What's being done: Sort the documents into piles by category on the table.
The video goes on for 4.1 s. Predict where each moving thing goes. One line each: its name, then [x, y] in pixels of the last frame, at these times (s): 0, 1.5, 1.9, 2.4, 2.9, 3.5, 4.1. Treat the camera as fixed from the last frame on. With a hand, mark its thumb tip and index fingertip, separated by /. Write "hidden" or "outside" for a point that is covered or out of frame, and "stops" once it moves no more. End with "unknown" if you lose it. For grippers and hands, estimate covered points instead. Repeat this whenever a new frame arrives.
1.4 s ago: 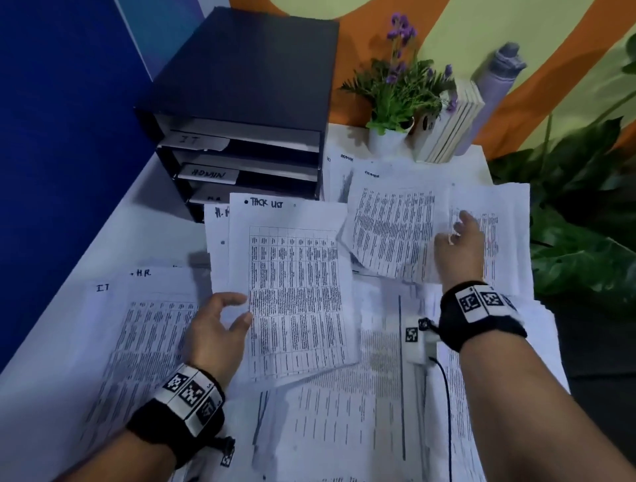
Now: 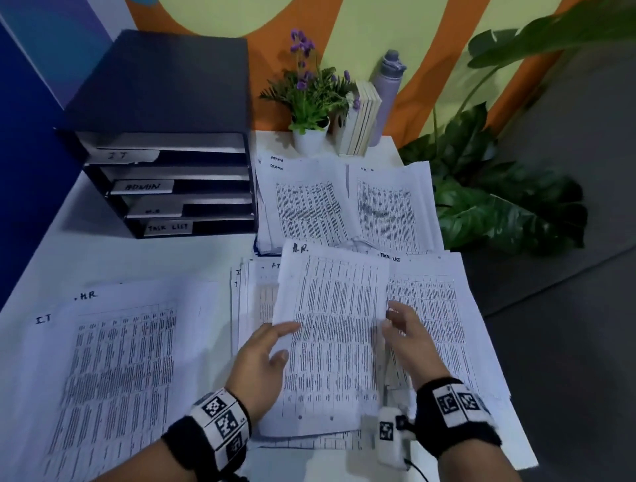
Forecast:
printed sheet marked H.R.: [328, 338] [387, 211] stops
printed sheets marked HR: [119, 383] [126, 388] [126, 393] [142, 396] [183, 359] [161, 358] [197, 342]
left hand: [285, 349]/[304, 326] [146, 357]/[110, 333] [103, 408]/[54, 381] [79, 402]/[82, 372] [62, 386]/[52, 366] [45, 352]/[60, 353] [56, 366]/[60, 352]
right hand: [381, 322]/[385, 302] [298, 291]/[289, 279] [199, 361]/[200, 358] [200, 353]/[204, 348] [237, 339]/[241, 325] [226, 348]/[224, 333] [266, 327]/[268, 339]

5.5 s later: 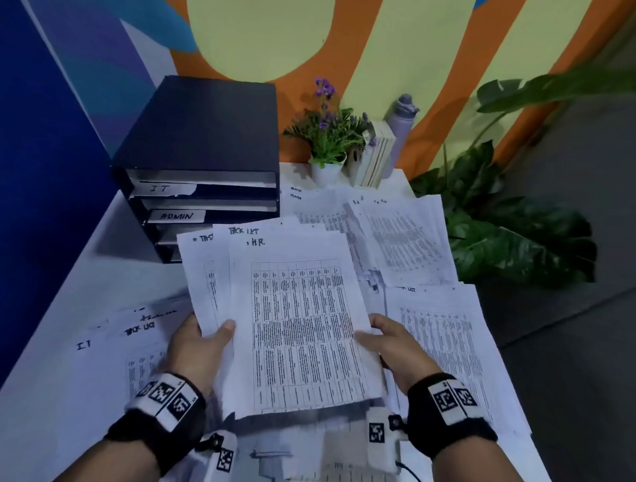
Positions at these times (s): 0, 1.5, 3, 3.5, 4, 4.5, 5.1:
printed sheets marked HR: [300, 326] [413, 244] stops
printed sheets marked TASK LIST: [207, 273] [408, 350] [439, 357] stops
bunch of printed sheets marked TASK LIST: [134, 363] [134, 363] [180, 401] [176, 399] [208, 382] [190, 393] [184, 417]
printed sheets marked I.T: hidden hidden hidden hidden [80, 338] [83, 341] [108, 338]
left hand: [230, 319]/[226, 312] [318, 331]/[316, 313] [92, 398]/[89, 389] [98, 384]/[103, 375] [84, 419]/[89, 380] [91, 398]/[71, 362] [111, 401]/[112, 391]
right hand: [355, 332]/[352, 326] [453, 330]/[453, 299] [243, 356]/[240, 360] [239, 365]/[234, 355] [272, 357]/[259, 342] [241, 366]/[237, 358] [238, 383]/[232, 353]

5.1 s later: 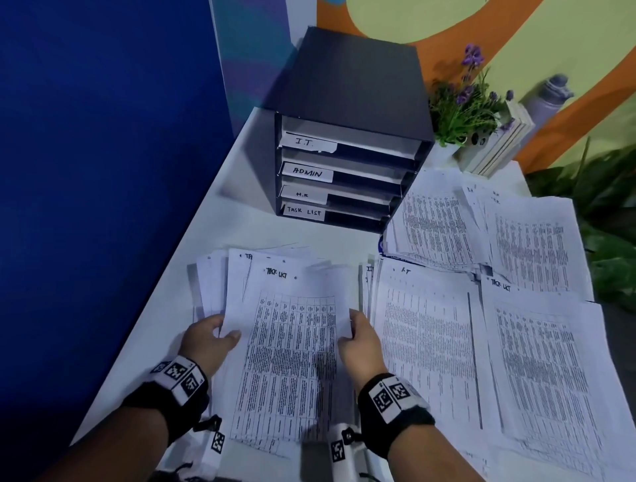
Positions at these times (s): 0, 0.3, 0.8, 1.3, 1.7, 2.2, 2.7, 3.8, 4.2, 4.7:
bunch of printed sheets marked TASK LIST: [290, 358] [292, 349] [312, 280] [436, 275] [518, 327] [555, 372] stops
printed sheets marked I.T: [237, 273] [268, 251] [282, 169] [324, 245] [352, 251] [423, 308] [423, 334] [436, 347] stops
stack of plain sheets marked I.T.: hidden hidden [302, 320] [302, 320] [302, 320] [302, 320] [302, 320] [268, 350] [271, 352] [279, 344]
left hand: [239, 328]/[239, 319] [227, 325]/[233, 324] [263, 261]/[263, 268] [305, 270]/[328, 259] [354, 274]/[370, 258] [420, 312]/[414, 259] [350, 309]/[353, 276] [257, 364]/[201, 320] [223, 349]/[222, 322] [236, 339]/[236, 340]
right hand: [346, 342]/[341, 313] [339, 312]/[348, 299] [370, 304]/[377, 299] [497, 324]/[498, 312] [590, 388]/[595, 361] [516, 321]/[499, 315] [496, 351]/[497, 357] [340, 343]/[336, 336] [315, 339]/[326, 323] [344, 336]/[345, 325]

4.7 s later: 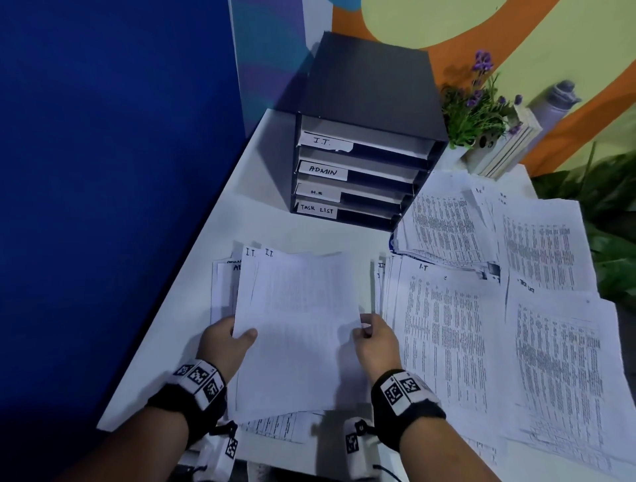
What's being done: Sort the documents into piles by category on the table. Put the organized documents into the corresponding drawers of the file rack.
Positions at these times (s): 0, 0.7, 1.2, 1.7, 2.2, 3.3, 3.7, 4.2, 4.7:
stack of plain sheets marked I.T.: [298, 333] [310, 312] [427, 329] [454, 343] stops
printed sheets marked ADMIN: [223, 288] [223, 288] [276, 340] [297, 349] [301, 350] [309, 368] [309, 361] [310, 361] [355, 347]
printed sheets marked H.R.: hidden hidden hidden hidden hidden [256, 293] [260, 283] [254, 291] [298, 281]
hole-punched sheets marked TASK LIST: hidden hidden hidden hidden hidden [229, 281] [229, 281] [230, 287] [279, 257]
left hand: [255, 329]/[255, 330] [248, 310]/[256, 312] [261, 340]/[216, 288] [244, 326]/[245, 317] [241, 319]/[235, 310] [249, 340]/[228, 307] [255, 323]/[238, 340] [251, 327]/[236, 322] [278, 294]/[274, 302]
right hand: [358, 328]/[358, 319] [350, 316]/[363, 299] [485, 328]/[485, 308] [352, 321]/[361, 314] [356, 330]/[359, 329] [368, 344]/[368, 345] [370, 340]/[371, 341] [362, 332]/[368, 340] [414, 323]/[412, 322]

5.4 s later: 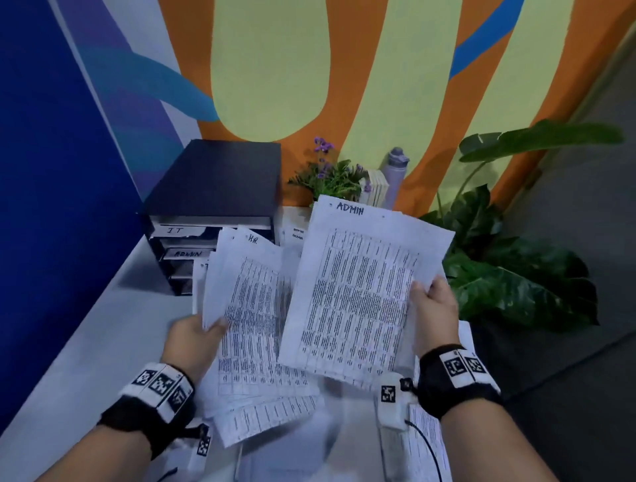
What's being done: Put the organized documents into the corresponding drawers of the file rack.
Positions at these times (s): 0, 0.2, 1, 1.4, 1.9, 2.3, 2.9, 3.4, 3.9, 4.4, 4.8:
printed sheets marked ADMIN: [363, 293] [372, 320] [360, 271] [325, 252] [344, 230] stops
printed sheets marked H.R.: [250, 316] [265, 320] [254, 316] [240, 320] [305, 323] [324, 356] [322, 369] [347, 349] [334, 293] [369, 298] [402, 273]
hole-punched sheets marked TASK LIST: [201, 283] [201, 283] [202, 280] [175, 272] [222, 280] [236, 284] [247, 284] [232, 286] [273, 331] [288, 333] [307, 333]
left hand: [227, 317]/[224, 328] [268, 313]/[263, 322] [231, 308]/[226, 317] [206, 308]/[199, 315] [245, 309]/[245, 314] [257, 306]/[254, 317] [267, 311]/[273, 318] [195, 279]/[168, 252] [240, 302]/[243, 304] [246, 313]/[249, 308] [269, 312]/[270, 305]
right hand: [414, 284]/[409, 277] [396, 293]/[392, 291] [391, 309]/[379, 296] [349, 275]/[350, 265] [354, 295]/[361, 292] [372, 317]/[365, 315] [372, 327]/[366, 322] [396, 329]/[396, 326] [325, 294]/[329, 289] [417, 317]/[412, 312] [428, 280]/[436, 265]

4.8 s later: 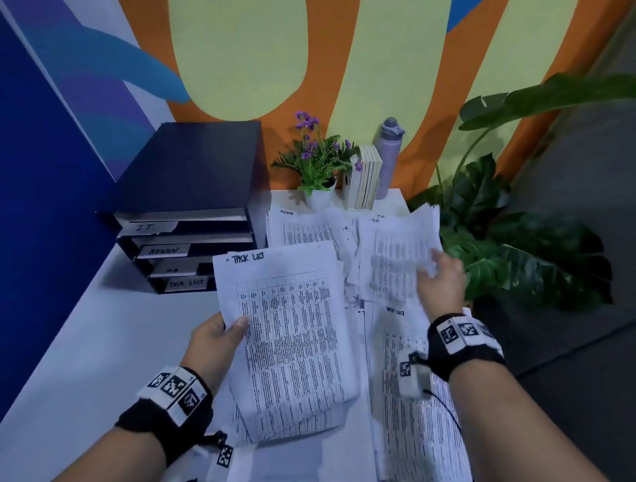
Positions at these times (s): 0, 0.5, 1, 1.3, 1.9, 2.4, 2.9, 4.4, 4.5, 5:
stack of plain sheets marked I.T.: [313, 457] [313, 457] [314, 425] [320, 416] [220, 373] outside outside outside outside outside
hole-punched sheets marked TASK LIST: [288, 336] [389, 363] [422, 383] stops
left hand: [245, 315]/[248, 306] [262, 362]/[243, 350] [264, 388]/[227, 377] [277, 399]/[248, 394] [183, 363]/[184, 331] [114, 330]/[90, 310] [76, 283]/[73, 289] [70, 297]/[74, 293] [58, 296]/[64, 286] [123, 346]/[113, 317]
right hand: [423, 269]/[432, 251] [440, 349]/[437, 326] [343, 407]/[329, 378] [347, 415]/[339, 380] [302, 337]/[311, 309] [224, 331]/[237, 284] [206, 303]/[202, 276] [191, 317]/[191, 297] [195, 314]/[200, 293] [219, 355]/[234, 307]

